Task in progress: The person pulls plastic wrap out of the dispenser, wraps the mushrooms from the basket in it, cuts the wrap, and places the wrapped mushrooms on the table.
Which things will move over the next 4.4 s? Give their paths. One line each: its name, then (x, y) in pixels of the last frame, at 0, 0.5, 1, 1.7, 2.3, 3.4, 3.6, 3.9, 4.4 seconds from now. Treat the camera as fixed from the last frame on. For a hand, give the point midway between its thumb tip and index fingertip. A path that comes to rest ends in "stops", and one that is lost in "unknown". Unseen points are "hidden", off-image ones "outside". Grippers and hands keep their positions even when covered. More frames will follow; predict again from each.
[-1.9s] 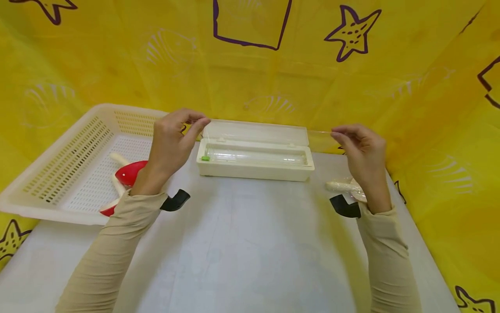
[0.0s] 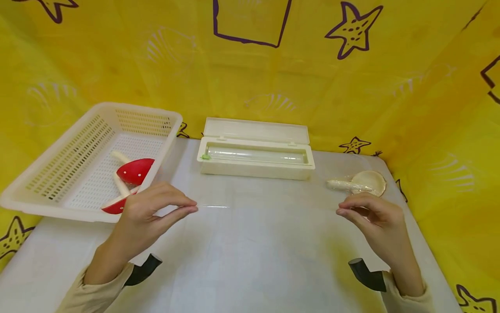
clear plastic wrap sheet: (263, 184) (259, 199) (256, 204) stops
left hand: (190, 214) (192, 244) (198, 254) (195, 250) (197, 254) (194, 258) (191, 259) (182, 239) (151, 212)
right hand: (339, 212) (327, 236) (312, 243) (299, 249) (301, 250) (300, 260) stops

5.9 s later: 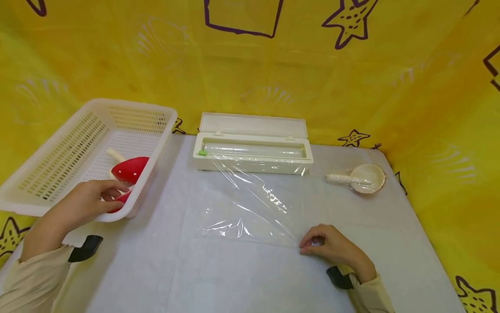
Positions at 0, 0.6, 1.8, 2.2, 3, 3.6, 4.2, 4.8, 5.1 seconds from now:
red-capped toy mushroom: (120, 199) (110, 188) (151, 167) (179, 170) (230, 183) (258, 186) (256, 190) stops
left hand: (121, 200) (101, 186) (145, 171) (173, 178) (225, 190) (263, 191) (268, 195) (267, 197) (258, 198)

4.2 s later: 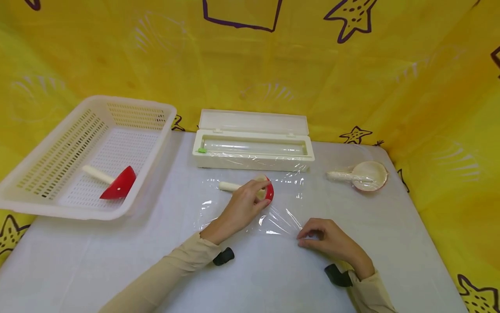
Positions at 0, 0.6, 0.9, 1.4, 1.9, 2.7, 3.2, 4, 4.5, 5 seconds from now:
clear plastic wrap sheet: (252, 198) (251, 197) (251, 198) (251, 199) (251, 200) (253, 192) (254, 184) (257, 174) stops
red-capped toy mushroom: (256, 189) (260, 189) (260, 189) (260, 189) (260, 189) (260, 189) (260, 189) (262, 179) stops
left hand: (268, 193) (268, 195) (258, 196) (242, 203) (214, 229) (201, 220) (201, 203) (209, 169) (210, 158) (219, 158)
right hand: (297, 244) (296, 243) (296, 244) (296, 244) (296, 243) (304, 230) (307, 210) (308, 174) (306, 165) (289, 170)

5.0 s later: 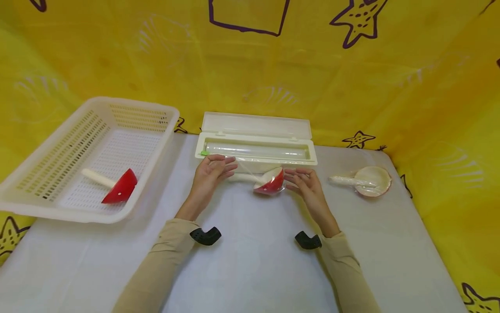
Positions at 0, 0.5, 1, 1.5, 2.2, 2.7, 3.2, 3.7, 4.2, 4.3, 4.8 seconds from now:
clear plastic wrap sheet: (258, 177) (258, 179) (256, 183) (257, 182) (257, 180) (259, 177) (259, 162) (261, 154) (260, 145) (260, 144) (263, 139)
red-capped toy mushroom: (264, 181) (265, 183) (259, 191) (264, 189) (267, 184) (272, 182) (274, 163) (275, 151) (275, 140) (276, 138) (280, 131)
left hand: (222, 161) (236, 175) (240, 195) (240, 191) (246, 193) (243, 185) (244, 167) (242, 153) (239, 146) (239, 144) (239, 138)
right hand: (293, 174) (287, 177) (273, 190) (270, 194) (274, 184) (274, 181) (276, 164) (275, 150) (274, 140) (275, 137) (279, 130)

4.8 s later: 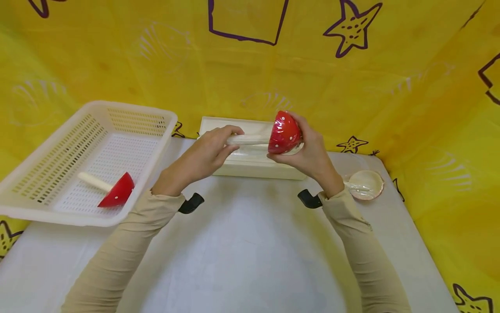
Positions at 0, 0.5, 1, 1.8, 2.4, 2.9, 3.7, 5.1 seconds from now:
clear plastic wrap sheet: (259, 143) (264, 140) (269, 143) (262, 170) (254, 187) (249, 191) (250, 193) (232, 191)
red-capped toy mushroom: (276, 136) (282, 131) (287, 133) (276, 170) (266, 187) (258, 194) (255, 195) (242, 192)
left hand: (237, 142) (238, 137) (238, 140) (236, 175) (234, 192) (231, 201) (225, 193) (199, 156)
right hand: (275, 135) (279, 130) (281, 134) (273, 172) (267, 190) (262, 198) (260, 197) (225, 160)

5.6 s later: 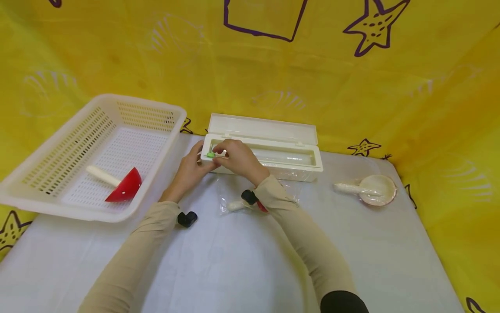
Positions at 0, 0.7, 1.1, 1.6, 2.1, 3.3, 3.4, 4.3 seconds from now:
clear plastic wrap sheet: (244, 199) (244, 199) (244, 199) (244, 199) (244, 199) (244, 199) (244, 199) (262, 196)
green slide cutter: (211, 155) (213, 156) (233, 157) (260, 160) (270, 161) (311, 166) (312, 166) (318, 166)
left hand: (210, 151) (207, 149) (209, 149) (209, 149) (208, 149) (209, 149) (209, 149) (215, 160)
right hand: (209, 156) (211, 157) (230, 159) (257, 162) (268, 163) (313, 167) (313, 166) (309, 170)

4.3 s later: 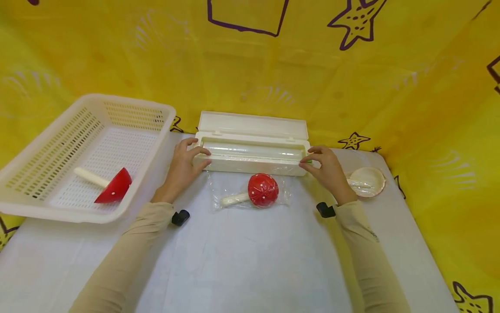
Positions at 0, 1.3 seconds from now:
left hand: (205, 158) (219, 182)
right hand: (300, 165) (278, 191)

